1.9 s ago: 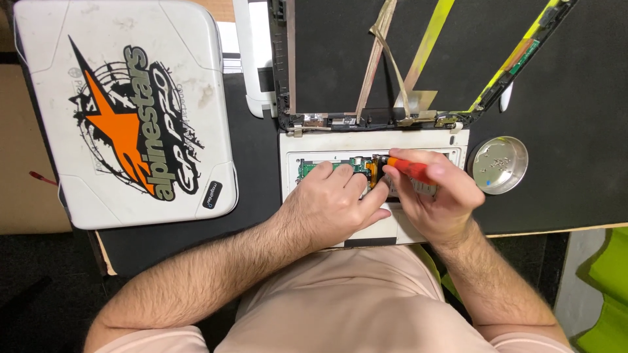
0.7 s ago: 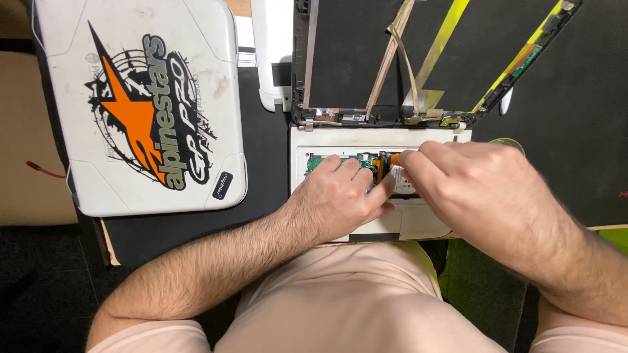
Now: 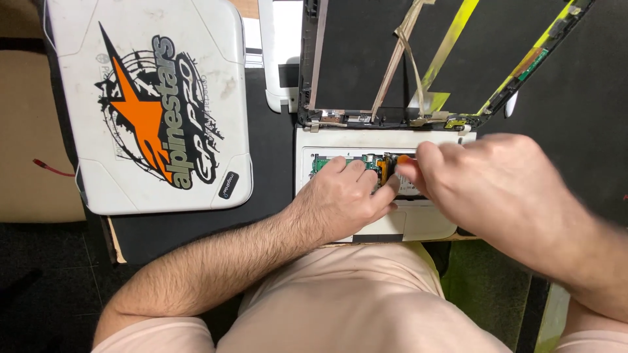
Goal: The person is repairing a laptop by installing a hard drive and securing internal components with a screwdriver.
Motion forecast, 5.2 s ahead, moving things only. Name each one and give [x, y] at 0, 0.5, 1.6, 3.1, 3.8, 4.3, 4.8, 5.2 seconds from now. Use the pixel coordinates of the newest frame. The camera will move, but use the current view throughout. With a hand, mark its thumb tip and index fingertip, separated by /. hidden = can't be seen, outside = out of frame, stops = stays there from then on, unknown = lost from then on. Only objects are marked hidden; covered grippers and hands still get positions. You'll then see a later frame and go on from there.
orange and red screwdriver: [403, 160] [399, 159] hidden [551, 182] [437, 149] stops
right hand: [404, 167]/[449, 176] [418, 162]/[430, 169] [431, 166]/[422, 172] [555, 176]/[536, 173] [417, 149]/[457, 136] [413, 148]/[453, 134] [413, 149]/[453, 138] [411, 150]/[451, 139]

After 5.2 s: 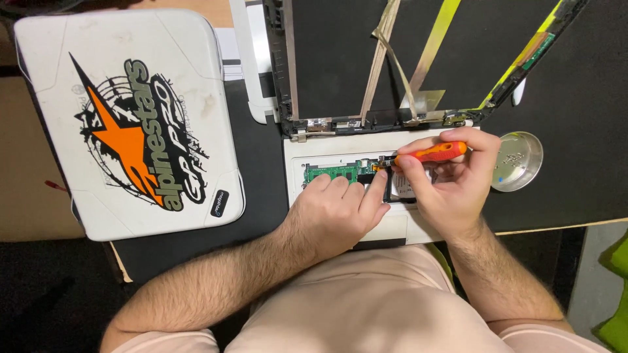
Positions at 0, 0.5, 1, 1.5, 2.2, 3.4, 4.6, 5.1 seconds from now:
orange and red screwdriver: [428, 154] [430, 157] [429, 159] [430, 164] [435, 166] [446, 175] [587, 200] [579, 166]
left hand: [389, 203]/[381, 175] [389, 201]/[381, 174] [388, 201]/[379, 174] [388, 200]/[379, 173] [387, 200]/[379, 171] [380, 199]/[384, 178] [376, 268]/[345, 246] [359, 248]/[400, 224]
right hand: [405, 154]/[446, 141] [409, 155]/[450, 144] [405, 159]/[448, 147] [401, 162]/[451, 154] [408, 161]/[458, 159] [419, 159]/[466, 164] [569, 183]/[625, 185] [552, 161]/outside

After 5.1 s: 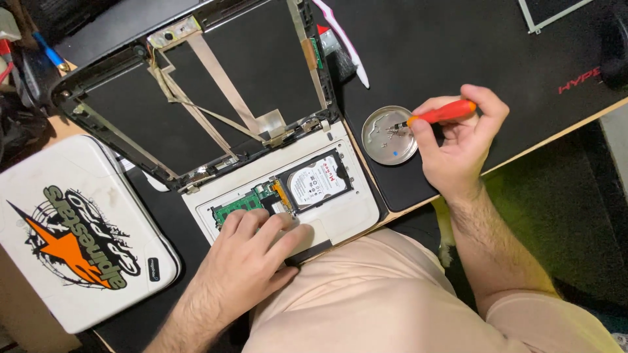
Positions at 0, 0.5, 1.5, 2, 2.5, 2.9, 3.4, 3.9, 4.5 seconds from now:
orange and red screwdriver: [435, 116] [417, 120] [401, 175] [395, 173] [394, 174] [398, 176] [394, 178] stops
left hand: [288, 262]/[302, 229] [351, 207]/[340, 164] [350, 195]/[343, 180] stops
right hand: [417, 119]/[462, 93] [401, 123]/[437, 107] [385, 174]/[423, 169] [380, 172]/[415, 169] [372, 175]/[410, 169] [379, 176]/[421, 172] [373, 177]/[413, 172] [370, 179]/[408, 175] [369, 177]/[406, 176]

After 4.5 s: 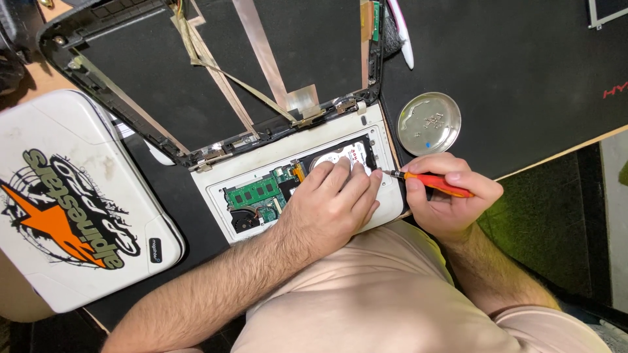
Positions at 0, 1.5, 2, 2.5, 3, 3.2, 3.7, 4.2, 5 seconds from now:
orange and red screwdriver: [431, 180] [384, 178] [390, 175] [392, 173] [391, 174] [387, 173] [389, 172] stops
left hand: [381, 191]/[374, 175] [377, 192]/[368, 181] [379, 198]/[367, 184] [380, 198]/[372, 179] [380, 198]/[373, 180] [381, 199]/[368, 184] [380, 198]/[370, 185] [380, 199]/[371, 181] [382, 197]/[365, 190]
right hand: [407, 176]/[452, 181] [409, 184]/[418, 195] [392, 177]/[429, 189] [409, 179]/[417, 180] [396, 173]/[424, 184] [402, 181]/[414, 181] [417, 174]/[421, 183] [399, 174]/[424, 183] [400, 176]/[425, 181]

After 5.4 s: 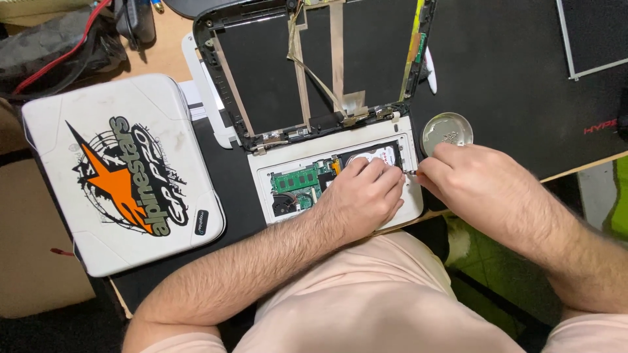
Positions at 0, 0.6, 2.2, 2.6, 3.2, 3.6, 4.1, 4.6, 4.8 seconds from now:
orange and red screwdriver: [414, 173] [413, 174] [510, 129] [514, 134] [503, 133] [514, 134] [448, 157] stops
left hand: [404, 194]/[390, 187] [403, 193]/[390, 186] outside/[620, 276] unknown
right hand: [419, 176]/[441, 180] [421, 174]/[441, 181] [500, 120]/[519, 119] [500, 123]/[519, 125] [492, 122]/[507, 123] [501, 125]/[517, 125] [437, 152]/[462, 159] [433, 152]/[457, 157] [433, 152]/[455, 158]

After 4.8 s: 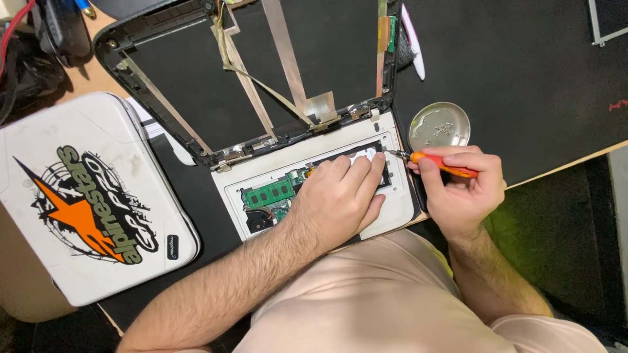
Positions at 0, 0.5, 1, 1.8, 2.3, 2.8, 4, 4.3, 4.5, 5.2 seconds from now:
orange and red screwdriver: [435, 162] [421, 156] [404, 153] [390, 151] stops
left hand: [384, 194]/[380, 158] [385, 194]/[384, 155] [385, 194]/[383, 156] [387, 195]/[385, 155] [387, 196]/[384, 156] [387, 195]/[385, 152] [388, 196]/[386, 153] [388, 196]/[386, 154] [387, 195]/[386, 155] [386, 194]/[372, 181]
right hand: [423, 155]/[449, 161] [406, 152]/[422, 160] [402, 157]/[451, 167] [423, 150]/[429, 164] [399, 153]/[432, 157] [428, 146]/[428, 159] [434, 151]/[431, 165] [423, 153]/[422, 160] [428, 152]/[427, 162] [433, 148]/[428, 161]

